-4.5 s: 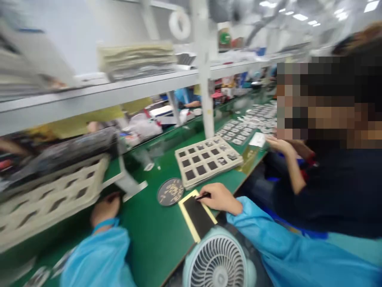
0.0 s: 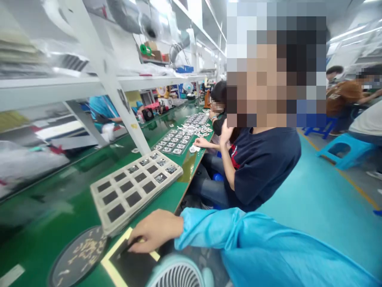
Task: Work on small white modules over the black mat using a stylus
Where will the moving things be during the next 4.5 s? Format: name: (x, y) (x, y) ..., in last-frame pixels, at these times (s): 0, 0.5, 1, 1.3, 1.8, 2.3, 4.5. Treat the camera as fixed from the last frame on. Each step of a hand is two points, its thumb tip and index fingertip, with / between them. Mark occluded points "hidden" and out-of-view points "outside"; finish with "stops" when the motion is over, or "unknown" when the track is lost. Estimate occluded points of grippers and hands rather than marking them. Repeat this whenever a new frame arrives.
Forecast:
black tweezer-like stylus: (130, 245) (131, 250) (130, 251) (130, 253) outside (87, 189) (149, 218)
right hand: (128, 254)/(129, 246) (130, 257)/(126, 258) (127, 256)/(127, 257) (119, 258)/(121, 259) outside (69, 199)/(78, 200) (146, 227)/(146, 225)

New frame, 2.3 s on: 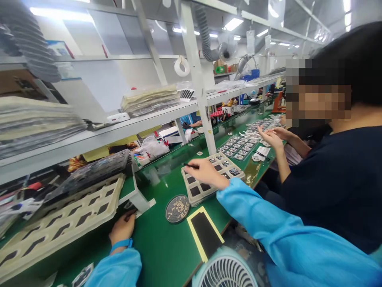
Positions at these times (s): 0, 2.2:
black tweezer-like stylus: (192, 166) (218, 202)
right hand: (186, 168)/(187, 171) (216, 207)/(215, 206)

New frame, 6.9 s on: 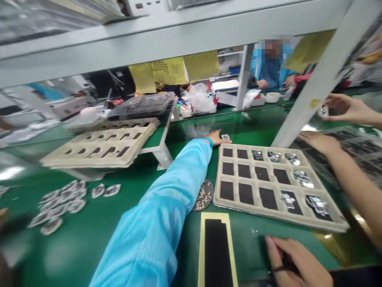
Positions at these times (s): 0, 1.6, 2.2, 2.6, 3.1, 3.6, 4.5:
black tweezer-like stylus: (281, 267) (269, 225) (250, 219) (251, 220) (245, 248) (246, 250) (248, 248)
small white module: (226, 137) (169, 202) stops
right hand: (269, 243)/(269, 246) (266, 228)/(260, 228) (236, 220)/(238, 217) (236, 221)/(237, 217) (231, 246)/(228, 246) (229, 246)/(226, 245) (230, 247)/(229, 244)

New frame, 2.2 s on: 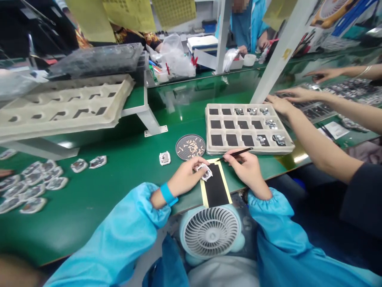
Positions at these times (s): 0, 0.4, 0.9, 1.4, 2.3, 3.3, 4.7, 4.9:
black tweezer-like stylus: (235, 153) (236, 153) (234, 166) (235, 167) (236, 167) (270, 135) (224, 161) (225, 162)
small circuit board with screen: (263, 140) (263, 140) (263, 140) (263, 140) (263, 140) (264, 137) (206, 165) (207, 165)
left hand: (208, 167)/(209, 164) (207, 170)/(213, 166) (207, 171)/(210, 166) (207, 170)/(210, 166) (205, 172)/(211, 165) (201, 172)/(208, 160) (207, 171)/(210, 157) (208, 172)/(210, 156)
right hand: (226, 156)/(226, 155) (225, 156)/(225, 156) (224, 170)/(223, 169) (222, 171)/(221, 169) (223, 172)/(222, 169) (261, 140)/(265, 139) (211, 167)/(216, 173) (212, 166)/(217, 173)

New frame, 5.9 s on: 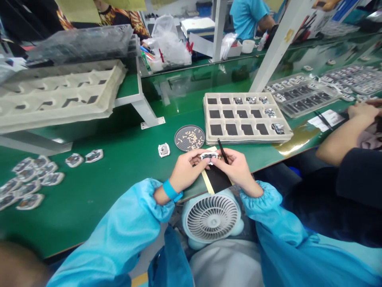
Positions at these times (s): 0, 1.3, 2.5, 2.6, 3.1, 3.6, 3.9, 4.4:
black tweezer-like stylus: (223, 152) (220, 158) (233, 124) (245, 136) (237, 141) (229, 142) (230, 143) (231, 146)
small white module: (208, 158) (203, 160) (125, 120) stops
small white module: (164, 150) (164, 150) (164, 150) (163, 151) (177, 148) (199, 166) stops
small circuit board with screen: (208, 158) (203, 160) (125, 120) stops
left hand: (212, 160)/(212, 153) (207, 160)/(212, 154) (148, 134)/(145, 131) (163, 150)/(159, 142) (188, 157)/(181, 143) (207, 160)/(204, 160) (206, 157)/(203, 160) (203, 160)/(202, 157)
right hand: (211, 161)/(213, 156) (215, 160)/(210, 156) (224, 124)/(219, 133) (239, 132)/(232, 140) (223, 148)/(223, 145) (218, 148)/(219, 146) (220, 148)/(221, 146) (220, 150)/(222, 149)

